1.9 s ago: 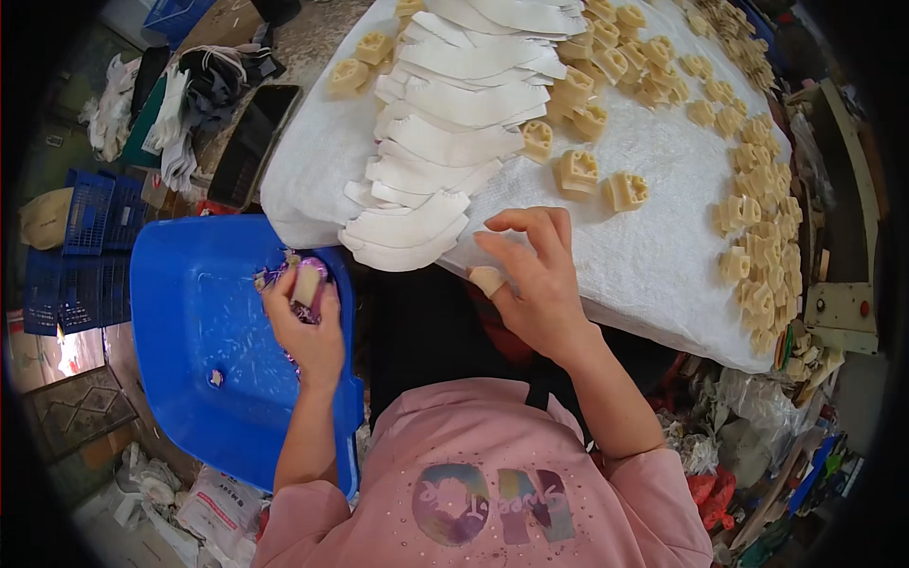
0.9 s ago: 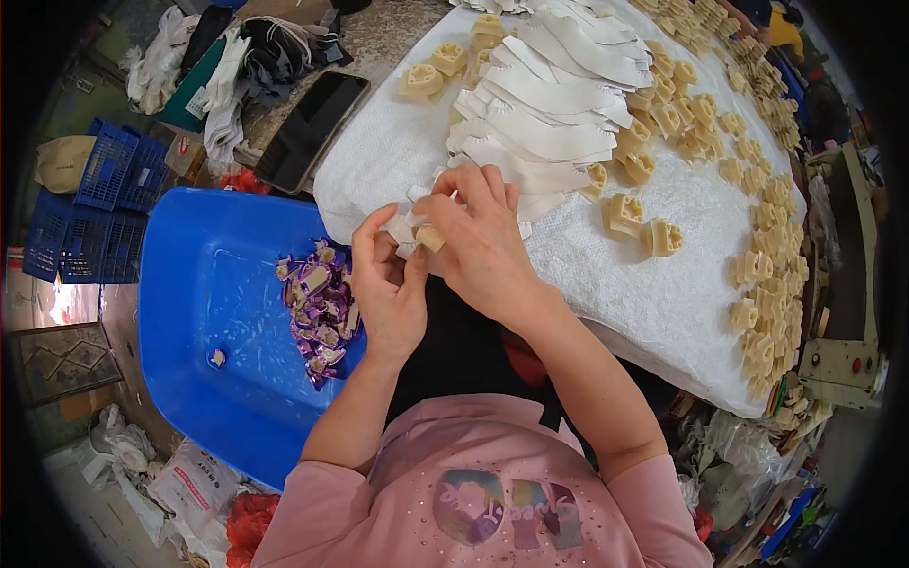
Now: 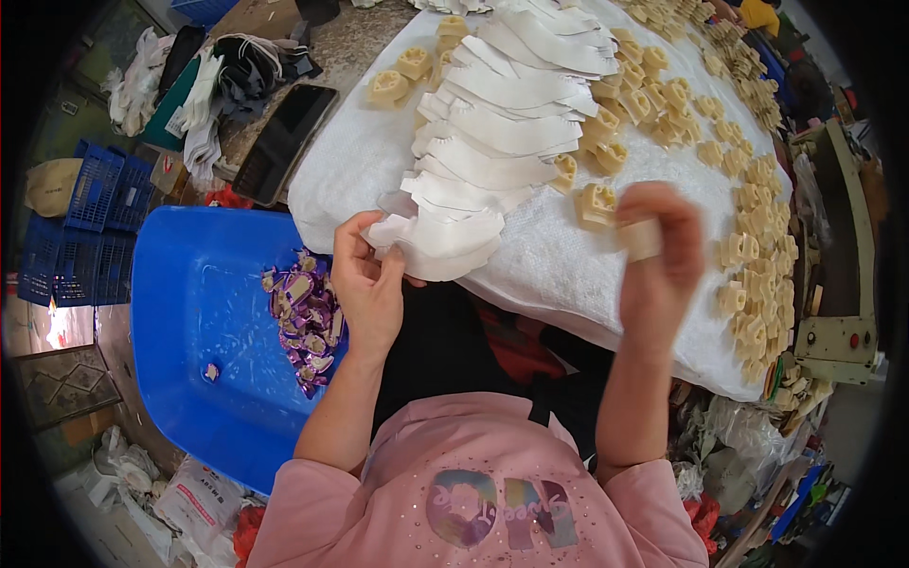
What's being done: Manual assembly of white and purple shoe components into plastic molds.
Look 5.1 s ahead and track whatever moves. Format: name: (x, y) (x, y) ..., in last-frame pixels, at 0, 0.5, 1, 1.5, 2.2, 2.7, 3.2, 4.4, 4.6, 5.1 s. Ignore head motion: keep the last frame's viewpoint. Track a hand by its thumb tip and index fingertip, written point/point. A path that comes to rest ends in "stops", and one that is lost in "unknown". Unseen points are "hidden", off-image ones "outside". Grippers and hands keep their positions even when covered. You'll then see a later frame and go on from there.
curved white and purple foil strip: (443, 241) (496, 212) (528, 205) (529, 198) (495, 247) (387, 221) (532, 250) (560, 258) (619, 281) (653, 284)
curved white and purple foil strip: (442, 251) (449, 244) (464, 243) (396, 272) (479, 224) (383, 202) (538, 245) (570, 243) (596, 264) (530, 220)
curved white and purple foil strip: (443, 264) (454, 261) (467, 264) (399, 289) (481, 254) (398, 234) (550, 261) (592, 269) (609, 284) (554, 242)
left hand: (398, 246)/(382, 211) (423, 250)/(400, 219) (434, 251)/(411, 226) (350, 264)/(322, 224) (423, 241)/(377, 169) (333, 227)/(281, 168) (547, 275)/(529, 213) (569, 276)/(574, 269) (569, 285)/(565, 272) (480, 243)/(516, 229)
right hand: (621, 223)/(638, 201) (509, 255)/(507, 230) (565, 246)/(559, 219) (578, 225)/(575, 209) (543, 286)/(572, 263) (459, 294)/(453, 248) (555, 300)/(569, 275) (606, 301)/(619, 283) (658, 288)/(657, 279) (716, 301)/(710, 292)

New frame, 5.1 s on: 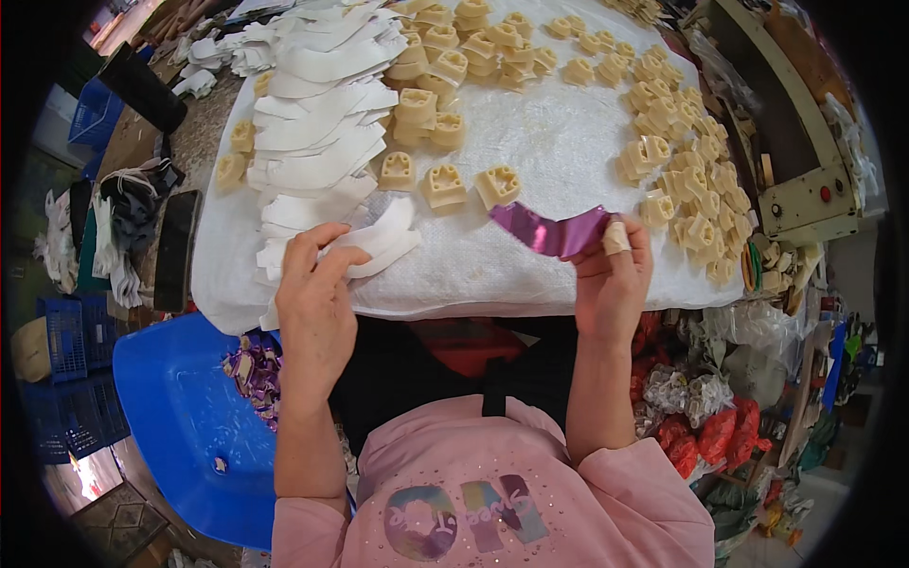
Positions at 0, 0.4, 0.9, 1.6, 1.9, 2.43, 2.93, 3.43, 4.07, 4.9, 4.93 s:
curved white and purple foil strip: (551, 234) (514, 252) (406, 249) (439, 239) (423, 266) (401, 293) (421, 295) (434, 298) (456, 310) (441, 271) (442, 264)
beige plastic heel block: (497, 185) (497, 185) (497, 185) (561, 198) (489, 295) (458, 318) (459, 297) (453, 297) (472, 312) (433, 282) (430, 283)
left hand: (335, 280)/(358, 254) (365, 281)/(356, 239) (419, 252)/(443, 252) (442, 238)/(463, 217) (420, 269)/(447, 243) (415, 304)/(455, 270) (418, 311)/(452, 276) (424, 307)/(427, 292) (448, 314)/(453, 289) (424, 312)/(437, 301) (421, 313)/(433, 303)
right hand: (619, 225)/(609, 218) (575, 234)/(563, 231) (516, 211)/(514, 175) (570, 201)/(571, 177) (492, 311)/(501, 279) (469, 317)/(479, 306) (468, 300)/(475, 287) (482, 320)/(472, 308) (482, 323)/(477, 301) (478, 333)/(481, 306) (480, 333)/(484, 306)

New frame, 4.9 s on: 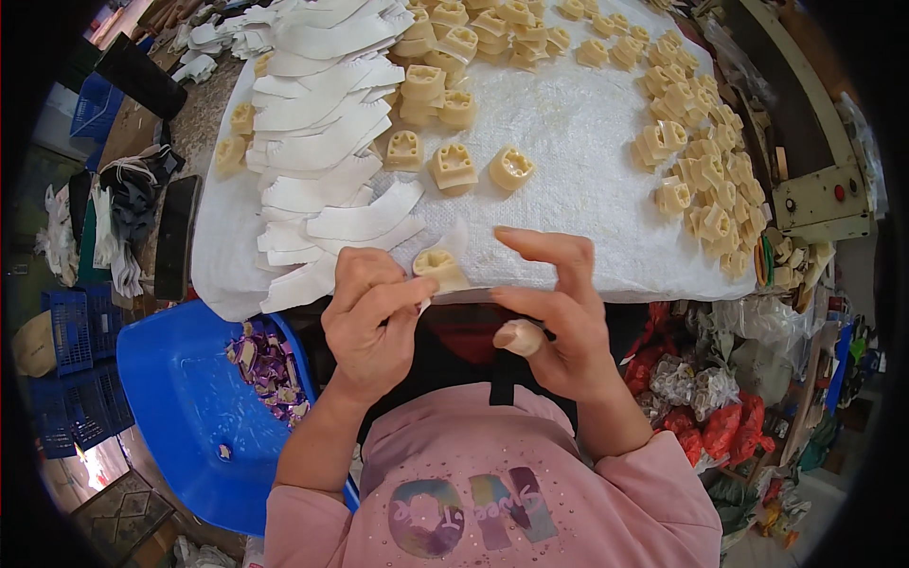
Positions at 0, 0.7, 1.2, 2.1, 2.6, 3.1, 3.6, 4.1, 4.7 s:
curved white and purple foil strip: (452, 248) (512, 289) (494, 314) (482, 292) (487, 296) (470, 293) (496, 359) (466, 289) (464, 283)
beige plastic heel block: (439, 268) (495, 297) (501, 323) (503, 303) (505, 300) (483, 308) (494, 337) (478, 304) (471, 292)
left hand: (428, 300)/(441, 289) (473, 314)/(480, 307) (481, 326)/(473, 332) (497, 300)/(489, 286) (501, 330)/(499, 308) (472, 295)/(487, 252) (466, 307)/(474, 253) (458, 286)/(462, 240) (491, 325)/(444, 223)
right hand: (491, 323)/(495, 295) (525, 302)/(497, 282) (514, 323)/(492, 271) (505, 297)/(508, 281) (513, 312)/(502, 253) (482, 329)/(489, 269) (477, 302)/(466, 307) (494, 301)/(469, 262) (473, 291)/(482, 272)

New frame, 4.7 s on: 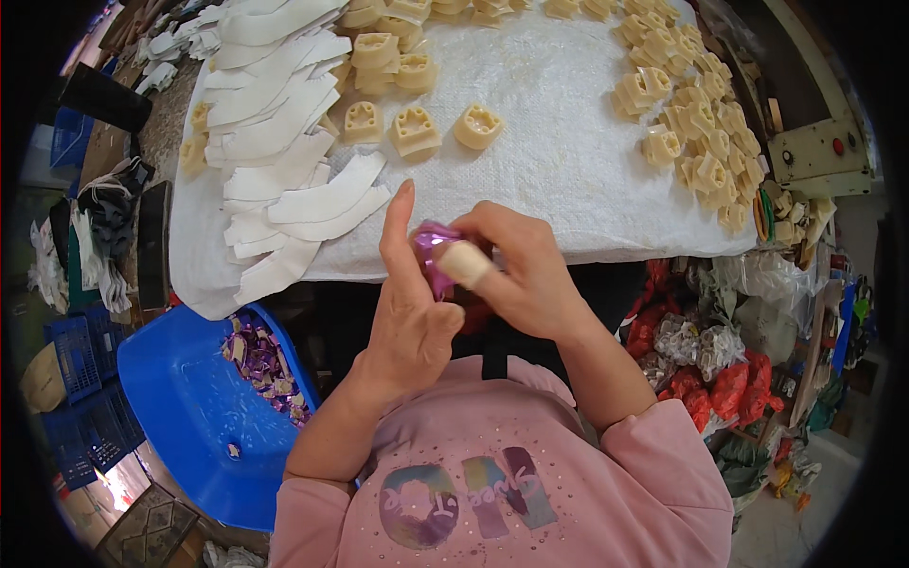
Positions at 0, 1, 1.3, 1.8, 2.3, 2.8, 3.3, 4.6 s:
curved white and purple foil strip: (432, 253) (467, 296) (467, 281) (322, 306) hidden hidden hidden hidden
curved white and purple foil strip: (330, 199) (330, 199) (330, 199) (330, 199) (330, 199) (339, 204) (315, 99) (412, 212)
beige plastic heel block: (440, 261) (458, 277) (458, 267) (315, 312) hidden hidden hidden hidden
beige plastic heel block: (477, 126) (477, 126) (477, 126) (477, 126) (477, 126) (477, 126) (477, 126) (491, 159)
left hand: (459, 296)/(405, 190) (484, 281)/(447, 254) (470, 264)/(431, 246) (340, 311)/(290, 296) (298, 329)/(275, 308) (409, 265)/(404, 230) (390, 265)/(366, 205) (392, 213)/(433, 188)
right hand: (444, 260)/(455, 238) (474, 249)/(450, 248) (491, 231)/(448, 232) (403, 230)/(379, 200) (412, 188)/(376, 173) (419, 183)/(378, 170) (472, 78)/(434, 45) (509, 176)/(486, 156)

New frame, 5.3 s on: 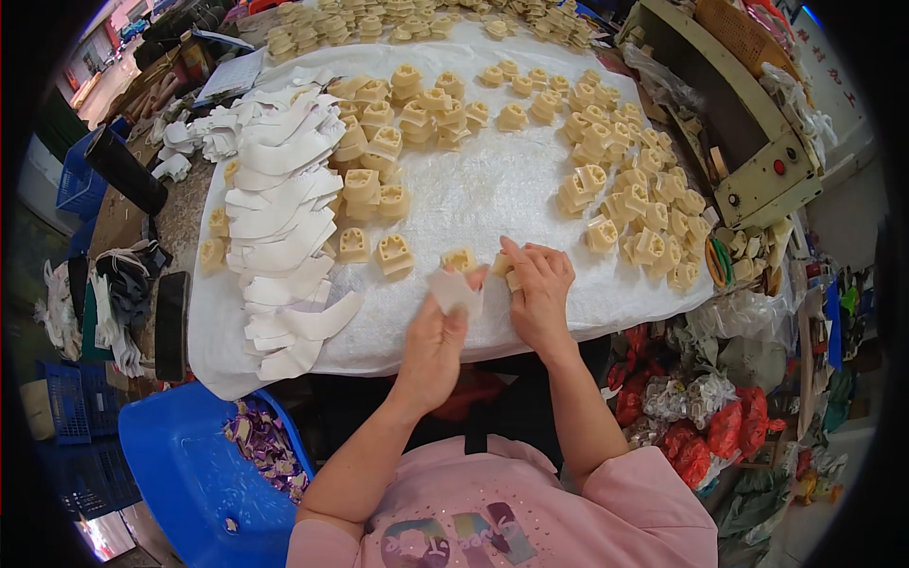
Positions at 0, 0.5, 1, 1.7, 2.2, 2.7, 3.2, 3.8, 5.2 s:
curved white and purple foil strip: (454, 291) (387, 327) (381, 350) (390, 351) (416, 353) (427, 362) (406, 360) (446, 358) (417, 360)
beige plastic heel block: (506, 266) (500, 323) (431, 373) (425, 356) (427, 347) (443, 370) (417, 355) (436, 374) (437, 364)
left hand: (469, 309)/(478, 276) (370, 330)/(392, 299) (389, 366)/(418, 338) (381, 363)/(390, 337) (414, 367)/(416, 346) (437, 365)/(429, 357) (412, 368)/(413, 366) (427, 389)/(423, 387) (430, 361)/(427, 349)
right hand: (519, 280)/(508, 245) (496, 332)/(500, 304) (439, 369)/(441, 356) (438, 366)/(438, 349) (446, 365)/(437, 352) (453, 378)/(444, 365) (436, 377)/(431, 354) (483, 353)/(460, 349) (440, 365)/(430, 350)

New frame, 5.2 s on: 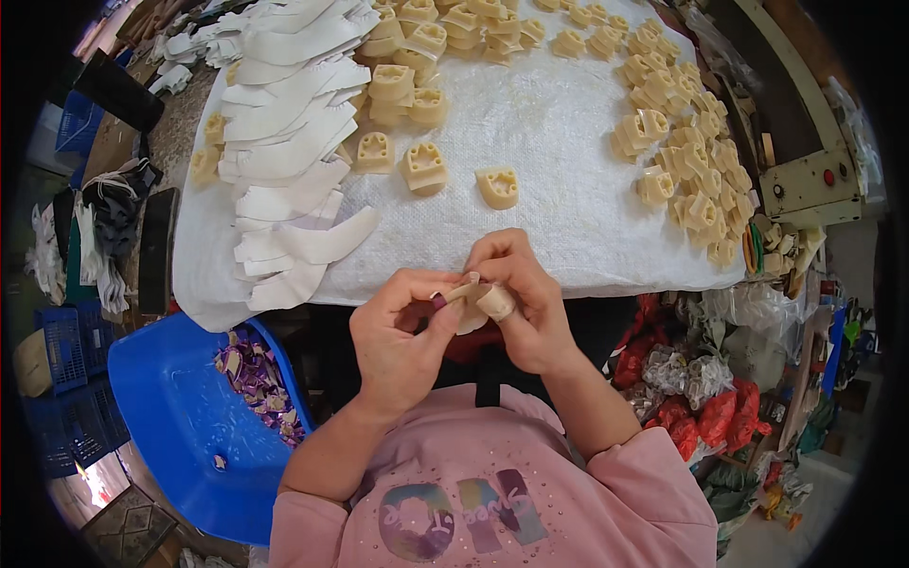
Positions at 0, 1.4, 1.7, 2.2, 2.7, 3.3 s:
curved white and purple foil strip: (443, 298) (443, 299) (477, 363) (429, 297) (439, 288) (454, 333)
beige plastic heel block: (467, 305) (460, 318) (474, 341) (447, 310) (446, 295) (461, 315)
left hand: (458, 300)/(456, 285) (440, 314)/(453, 256) (455, 328)/(453, 251) (434, 298)/(429, 250) (470, 344)/(400, 221) (457, 333)/(467, 278)
right hand: (470, 306)/(459, 286) (465, 310)/(455, 272) (454, 307)/(448, 316) (458, 320)/(429, 279) (452, 303)/(459, 253) (476, 294)/(478, 299)

